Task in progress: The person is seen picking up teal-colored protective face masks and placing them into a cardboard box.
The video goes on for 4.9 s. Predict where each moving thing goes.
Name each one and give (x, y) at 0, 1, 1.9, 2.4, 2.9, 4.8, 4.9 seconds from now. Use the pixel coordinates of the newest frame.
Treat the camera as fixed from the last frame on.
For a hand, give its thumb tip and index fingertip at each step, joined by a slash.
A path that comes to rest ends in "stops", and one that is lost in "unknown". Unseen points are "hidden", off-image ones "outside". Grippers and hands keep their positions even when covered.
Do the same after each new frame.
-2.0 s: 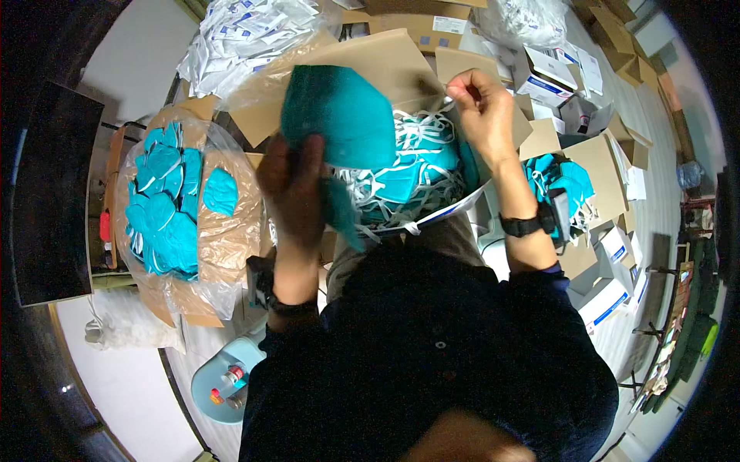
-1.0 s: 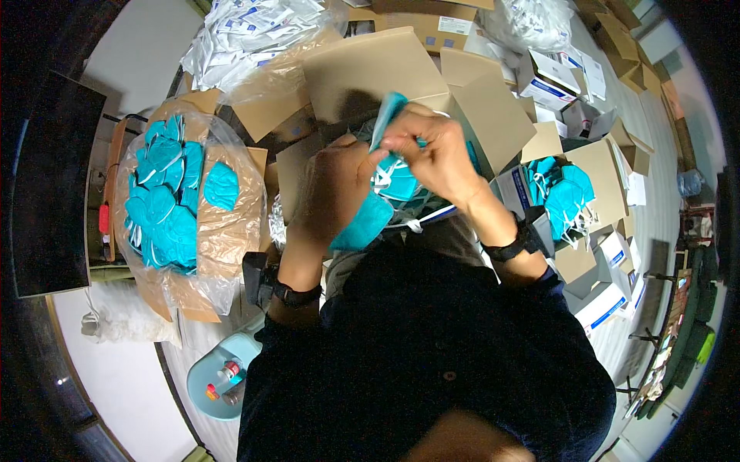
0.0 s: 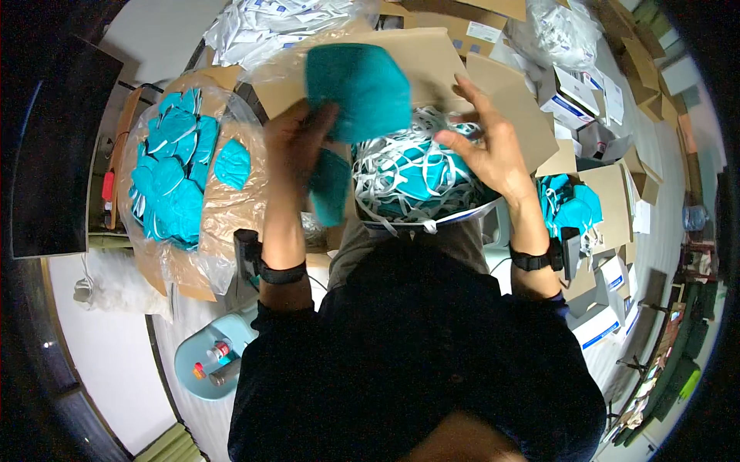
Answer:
teal face mask: (360, 91) (192, 134) (146, 139) hidden hidden hidden hidden
teal face mask: hidden hidden (418, 171) (413, 166) (436, 107) (403, 90) (399, 85)
left hand: (333, 108)/(326, 127) (187, 145)/(192, 159) (151, 142)/(133, 154) (397, 176)/(409, 155) (408, 104)/(406, 119) (394, 115)/(394, 131) (393, 110)/(395, 124)
right hand: (451, 119)/(451, 101) (414, 109)/(408, 103) (453, 147)/(451, 144) (445, 180)/(436, 168) (458, 123)/(457, 119) (477, 89)/(481, 94) (460, 93)/(465, 97)

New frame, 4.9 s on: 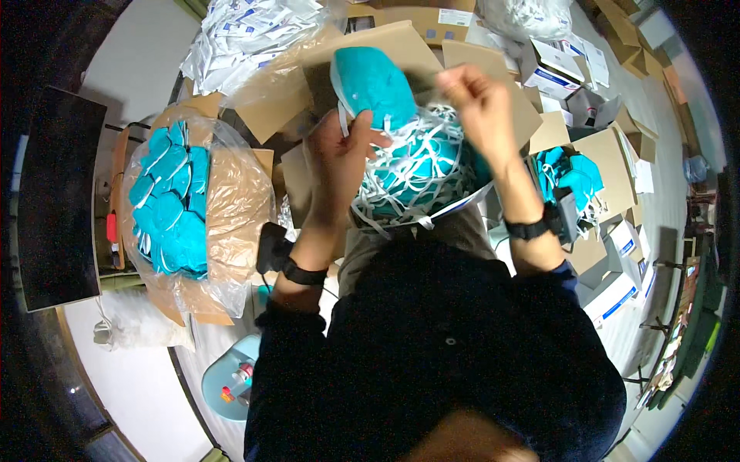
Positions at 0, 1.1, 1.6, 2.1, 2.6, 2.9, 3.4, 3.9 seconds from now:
teal face mask: (373, 89) (414, 92) (404, 89) (384, 113) (360, 89) (384, 120) (185, 161) hidden
left hand: (372, 115)/(377, 127) (369, 119)/(372, 117) (392, 124)/(384, 123) (356, 138)/(350, 144) (353, 124)/(348, 131) (359, 152)/(351, 159) (171, 196)/(178, 193) (293, 135)/(296, 121)
right hand: (437, 86)/(443, 89) (431, 96)/(431, 95) (403, 116)/(410, 117) (441, 87)/(446, 89) (384, 129)/(388, 120) (411, 118)/(414, 115) (445, 125)/(440, 111) (428, 137)/(437, 103)

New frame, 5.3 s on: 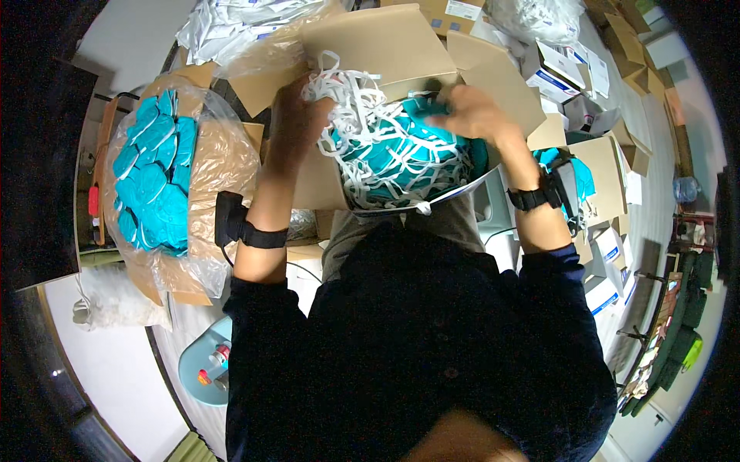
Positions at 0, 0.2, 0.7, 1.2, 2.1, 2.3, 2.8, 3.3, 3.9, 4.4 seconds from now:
teal face mask: hidden (418, 118) (465, 68) (483, 49) (420, 113) (429, 124) (425, 127) (445, 110) (442, 91) (448, 117)
bundle of teal masks with tangled white straps: (391, 144) (399, 154) (404, 160) stops
left hand: (331, 103)/(330, 85) (349, 163)/(359, 139) (415, 87)/(404, 75) (461, 99)/(461, 100) (393, 72)/(406, 90) (404, 76)/(409, 100) (413, 77)/(406, 103) (403, 91)/(397, 120) (357, 119)/(356, 144) (392, 107)/(392, 119)
right hand: (436, 118)/(444, 109) (436, 120)/(438, 110) (496, 52)/(491, 54) (506, 30)/(499, 29) (439, 69)/(438, 37) (411, 89)/(401, 78) (417, 85)/(417, 99) (450, 49)/(463, 63) (474, 43)/(487, 56) (473, 76)/(472, 79)

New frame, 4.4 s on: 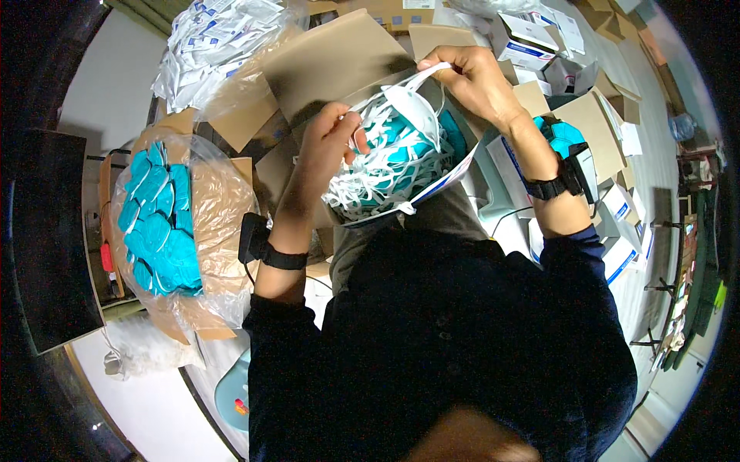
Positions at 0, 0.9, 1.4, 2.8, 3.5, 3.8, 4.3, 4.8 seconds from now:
teal face mask: (413, 113) (455, 113) (461, 111) (446, 124) (437, 138) (432, 119) (417, 117) (425, 118)
teal face mask: hidden hidden (374, 67) (412, 52) (398, 136) (403, 121) (446, 72) (418, 113)
bundle of teal masks with tangled white straps: (387, 165) (399, 154) (379, 145) (368, 164) stops
left hand: (357, 117)/(361, 128) (389, 146)/(390, 142) (333, 106)/(343, 103) (317, 116)/(321, 102) (361, 87)/(372, 110) (366, 93)/(372, 119) (328, 150)/(324, 182) (346, 118)/(350, 103)
right hand: (426, 67)/(428, 69) (493, 45)/(480, 56) (505, 46)/(479, 50) (441, 30)/(438, 38) (364, 90)/(366, 99) (393, 71)/(403, 75) (446, 48)/(446, 49) (464, 21)/(448, 38)

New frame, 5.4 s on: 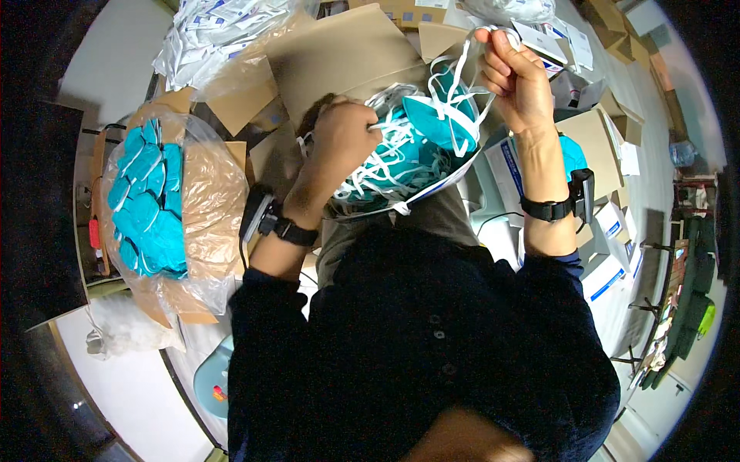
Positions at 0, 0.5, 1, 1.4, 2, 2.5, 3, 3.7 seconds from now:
teal face mask: hidden (367, 74) (390, 99) (408, 56) (358, 58) (418, 57) (411, 48) (401, 54)
bundle of teal masks with tangled white straps: (387, 156) (366, 150) (360, 166) (362, 165) (370, 165) stops
left hand: (375, 131)/(368, 123) (324, 87)/(335, 90) (336, 93)/(347, 86) (328, 119)/(337, 92) (342, 77)/(353, 79) (358, 88)/(351, 83) (388, 96)/(387, 93) (394, 95)/(393, 96)
right hand: (501, 33)/(475, 36) (482, 37)/(470, 58) (424, 86)/(426, 80) (454, 53)/(454, 62) (460, 47)/(456, 40) (444, 49)/(441, 44) (442, 38)/(437, 37) (429, 42)/(426, 48)

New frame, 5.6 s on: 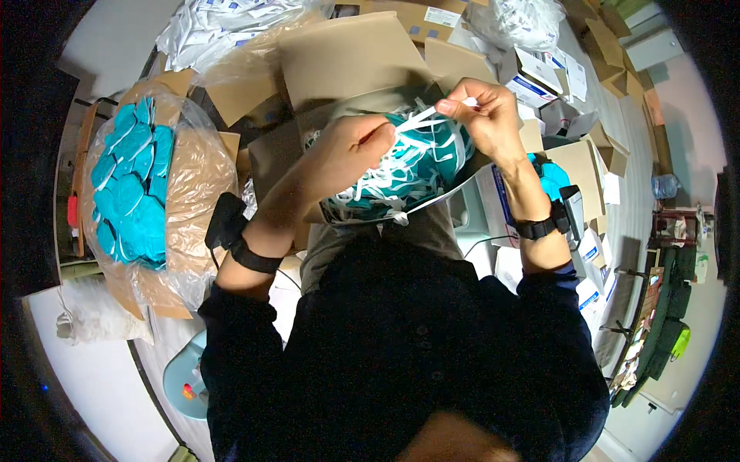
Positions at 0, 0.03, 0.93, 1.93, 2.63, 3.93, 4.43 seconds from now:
teal face mask: (430, 139) (430, 139) (445, 144) hidden hidden hidden hidden
teal face mask: hidden hidden (380, 129) (420, 62) (421, 41) (395, 114) (413, 156)
left hand: (391, 133)/(379, 155) (387, 135)/(374, 156) (376, 140)/(389, 130) (372, 90)/(384, 82) (374, 83)/(362, 82) (357, 82)/(377, 109) (399, 112)/(397, 138)
right hand: (438, 104)/(445, 110) (441, 102)/(447, 108) (502, 99)/(497, 119) (462, 79)/(461, 65) (451, 41)/(447, 46) (508, 51)/(498, 51) (400, 113)/(406, 131)

